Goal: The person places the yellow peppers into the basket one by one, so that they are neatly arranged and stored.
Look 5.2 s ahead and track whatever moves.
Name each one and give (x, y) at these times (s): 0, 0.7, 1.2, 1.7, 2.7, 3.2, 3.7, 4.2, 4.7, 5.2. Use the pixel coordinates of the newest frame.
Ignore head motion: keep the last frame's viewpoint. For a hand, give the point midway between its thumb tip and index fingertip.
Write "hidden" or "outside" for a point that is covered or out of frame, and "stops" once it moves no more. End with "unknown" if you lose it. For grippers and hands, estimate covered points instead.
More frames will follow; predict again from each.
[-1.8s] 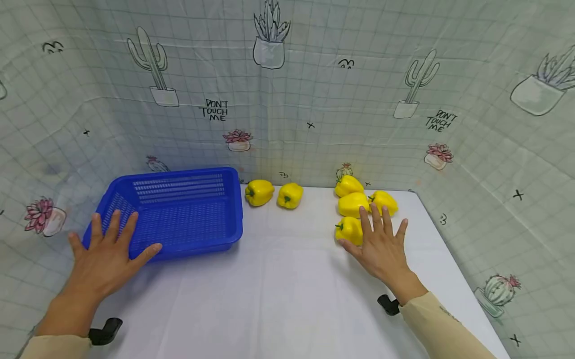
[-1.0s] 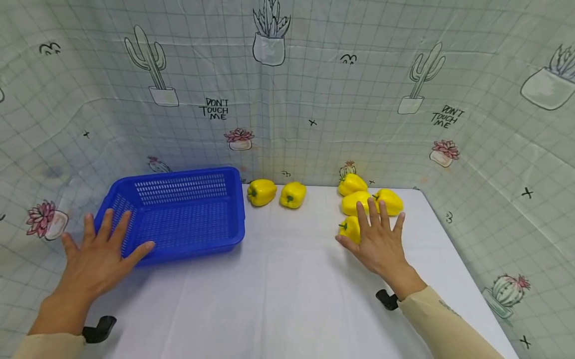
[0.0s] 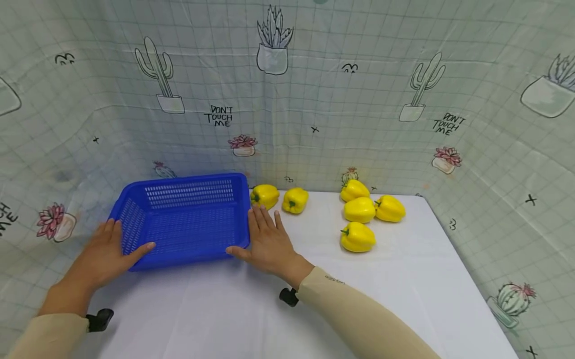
blue plastic basket: (182, 220) (232, 227) (263, 238) stops
left hand: (138, 231) (190, 237) (222, 251) (212, 259) (205, 252) (205, 252) unknown
right hand: (244, 227) (281, 245) (315, 260) (317, 265) (315, 259) (325, 254) (358, 238) (357, 235) (363, 240) (361, 239)

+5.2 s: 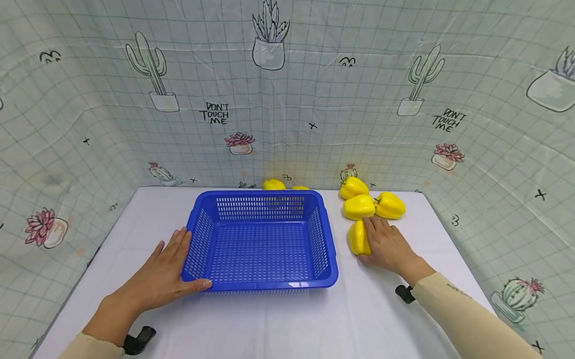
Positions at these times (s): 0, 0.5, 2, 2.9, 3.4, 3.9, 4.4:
yellow bell pepper: (360, 238) (360, 237) (326, 190) (245, 215) (231, 225) (223, 228) (222, 227)
right hand: (362, 236) (362, 237) (330, 192) (251, 216) (236, 226) (227, 229) (226, 228)

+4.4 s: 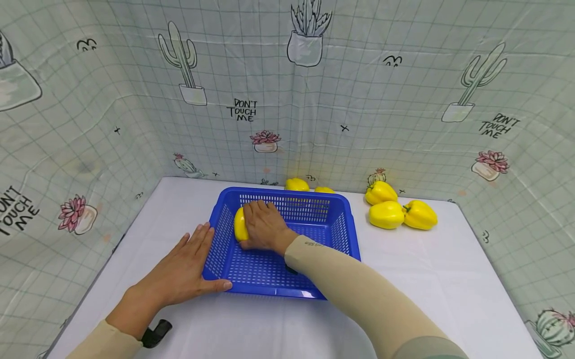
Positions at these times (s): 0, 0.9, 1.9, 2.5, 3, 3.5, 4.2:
right hand: (246, 225) (246, 225) (307, 192) (382, 206) (382, 213) (381, 217) (383, 220)

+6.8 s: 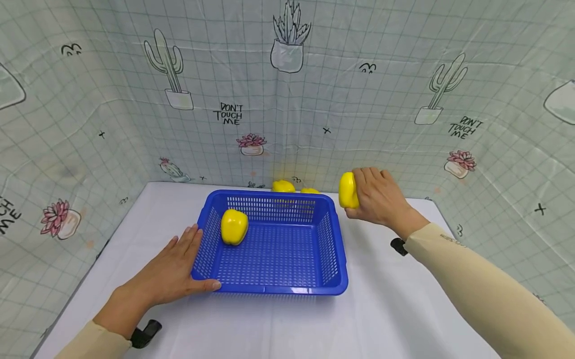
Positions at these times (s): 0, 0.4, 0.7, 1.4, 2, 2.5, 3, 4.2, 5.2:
yellow bell pepper: (349, 190) (301, 189) (277, 202) (267, 227) stops
right hand: (352, 191) (305, 190) (281, 203) (271, 228) (271, 230) (271, 230) (271, 229) (333, 177) (323, 195)

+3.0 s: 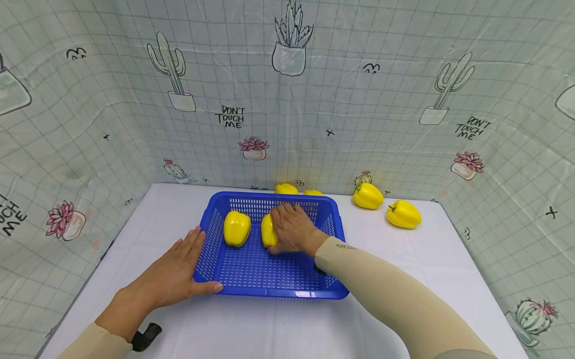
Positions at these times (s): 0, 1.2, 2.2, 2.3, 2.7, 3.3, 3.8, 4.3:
yellow bell pepper: (313, 193) (313, 193) (313, 193) (313, 193) (311, 193) (327, 195) (351, 213) (353, 219)
right hand: (274, 231) (336, 179) (327, 197) (324, 196) (317, 199) (330, 200) (351, 216) (360, 222)

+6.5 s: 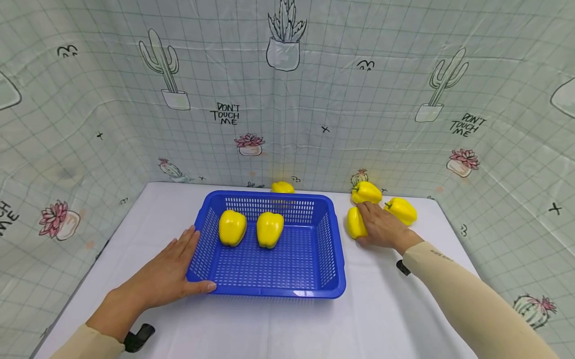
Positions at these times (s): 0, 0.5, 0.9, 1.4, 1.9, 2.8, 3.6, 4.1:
yellow bell pepper: (357, 222) (361, 208) (355, 196) (323, 194) (302, 212) (299, 229) stops
right hand: (357, 222) (364, 211) (357, 196) (326, 195) (304, 213) (301, 228) (302, 233) (303, 234)

